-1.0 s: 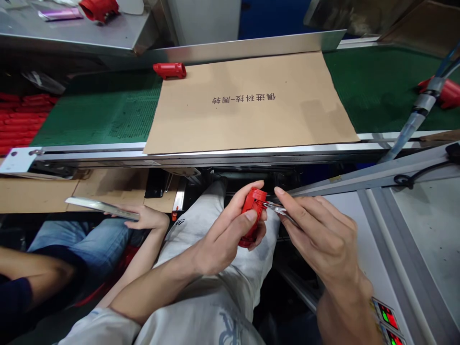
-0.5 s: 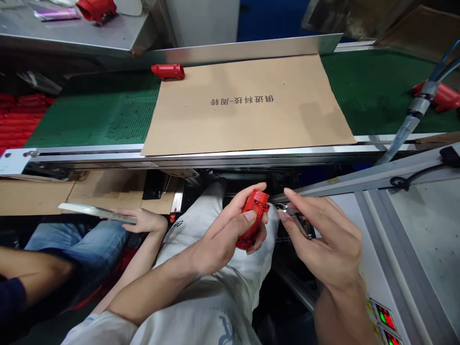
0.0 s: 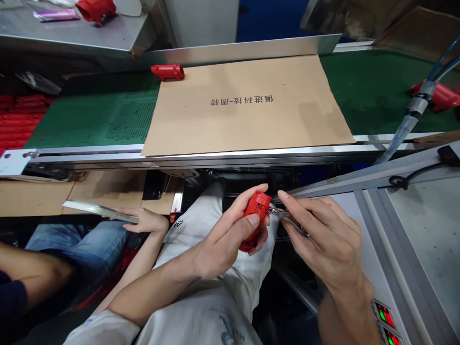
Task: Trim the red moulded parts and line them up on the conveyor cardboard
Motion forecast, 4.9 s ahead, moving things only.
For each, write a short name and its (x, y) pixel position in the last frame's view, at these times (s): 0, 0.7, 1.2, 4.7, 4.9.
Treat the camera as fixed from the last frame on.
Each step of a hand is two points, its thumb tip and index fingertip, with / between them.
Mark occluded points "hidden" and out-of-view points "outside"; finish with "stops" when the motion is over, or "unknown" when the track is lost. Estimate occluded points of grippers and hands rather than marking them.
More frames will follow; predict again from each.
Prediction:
metal cutting nippers: (287, 217) (293, 215) (246, 226) hidden (324, 325)
red moulded part: (254, 220) (181, 146) (162, 71) hidden (174, 79)
red moulded part: hidden hidden hidden (319, 205) (315, 194)
left hand: (259, 214)/(269, 187) (197, 151)/(204, 121) (175, 86)/(176, 78) (332, 221)/(325, 213) (339, 212)/(326, 205)
right hand: (288, 216)/(281, 194) (279, 215)/(284, 199) (236, 222)/(237, 212) unknown

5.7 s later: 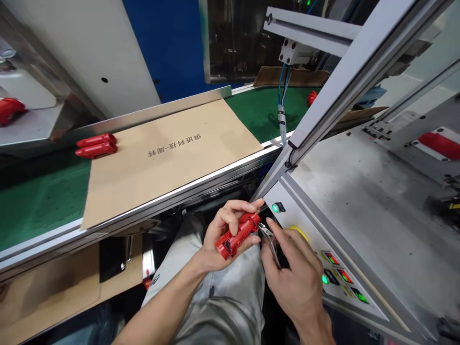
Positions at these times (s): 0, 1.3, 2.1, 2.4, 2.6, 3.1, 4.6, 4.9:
metal cutting nippers: (270, 240) (269, 244) (282, 243) (275, 247) stops
red moulded part: (238, 235) (239, 246) (237, 246) (239, 251) (241, 253) (243, 256) stops
left hand: (256, 243)/(236, 236) (259, 246)/(238, 249) (260, 251)/(236, 243) (259, 251)/(238, 251) (260, 251)/(241, 254) (259, 251)/(244, 256) stops
right hand: (269, 242)/(268, 221) (271, 242)/(268, 224) (282, 245)/(282, 222) (276, 245)/(271, 222) (277, 247)/(272, 224) (277, 247)/(273, 226) (273, 246)/(268, 224) (275, 247)/(268, 224)

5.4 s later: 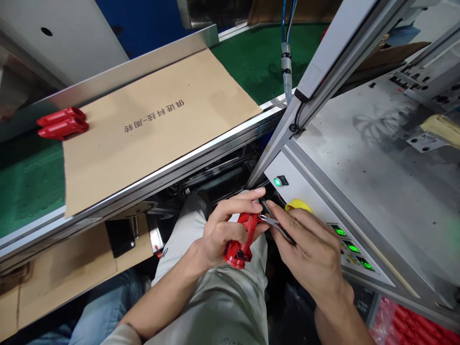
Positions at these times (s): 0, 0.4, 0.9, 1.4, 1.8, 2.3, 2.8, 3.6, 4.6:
metal cutting nippers: (275, 224) (304, 214) (274, 226) (271, 223) (289, 219) (277, 226) (291, 214) (271, 220) (266, 230)
red moulded part: (241, 240) (239, 238) (237, 241) (235, 237) (236, 235) (237, 238) (237, 235) (235, 235) (238, 229)
left hand: (261, 229)/(243, 239) (262, 229)/(239, 237) (259, 231)/(239, 241) (255, 229)/(235, 238) (257, 230)/(235, 237) (258, 237)/(238, 241) (257, 233)/(236, 236) (253, 235)/(236, 237) (245, 225)/(241, 229)
right hand: (278, 222)/(270, 203) (282, 216)/(280, 199) (277, 222)/(268, 201) (274, 220)/(263, 201) (275, 218)/(271, 199) (278, 220)/(264, 202) (275, 215)/(272, 200) (278, 218)/(263, 201) (246, 230)/(241, 226)

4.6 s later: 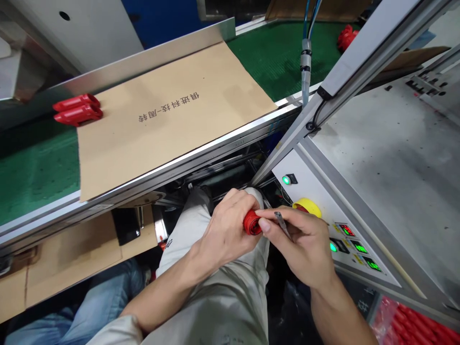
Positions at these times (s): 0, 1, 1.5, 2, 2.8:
metal cutting nippers: (282, 224) (279, 222) (280, 221) (299, 221) (309, 211)
red moulded part: (252, 222) (256, 221) (256, 220) (255, 212) (244, 202)
left hand: (258, 219)/(255, 223) (258, 219)/(256, 217) (259, 218)/(256, 217) (263, 220)/(266, 207) (244, 204)/(255, 192)
right hand: (261, 224)/(257, 219) (278, 221)/(273, 198) (275, 221)/(270, 204) (284, 229)/(286, 197) (292, 216)/(289, 202)

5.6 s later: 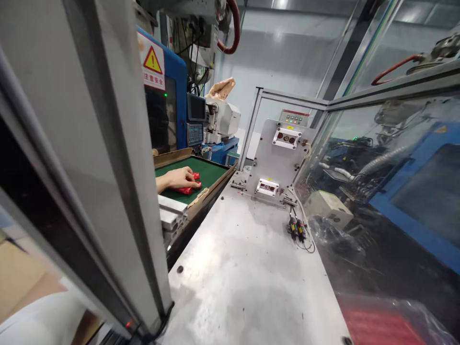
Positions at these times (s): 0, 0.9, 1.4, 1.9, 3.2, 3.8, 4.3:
metal cutting nippers: hidden outside outside outside (71, 339) outside outside
printed cardboard sheet: (18, 278) (18, 278) (18, 278) outside outside hidden hidden
bunch of red moulded parts: (188, 185) (101, 254) stops
left hand: (200, 184)/(192, 182) (97, 231)/(93, 236) unknown

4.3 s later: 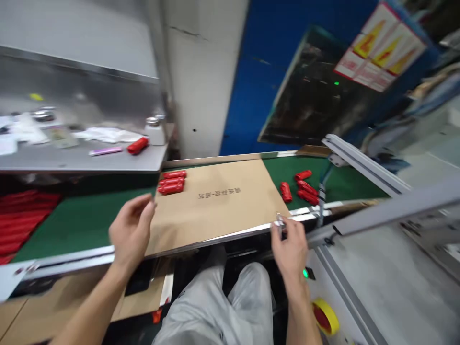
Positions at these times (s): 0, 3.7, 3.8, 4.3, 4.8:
metal cutting nippers: (280, 225) (237, 291) (235, 288) (252, 307) (260, 315)
pair of red moulded parts: hidden (375, 225) (374, 224) (371, 216) (381, 221)
left hand: (168, 216)/(164, 206) (253, 298)/(248, 304) (251, 294)/(246, 299) (270, 316)/(261, 318) (276, 336)/(265, 327)
right hand: (276, 225)/(279, 218) (362, 219)/(368, 218) (362, 218)/(368, 217) (364, 219)/(376, 211) unknown

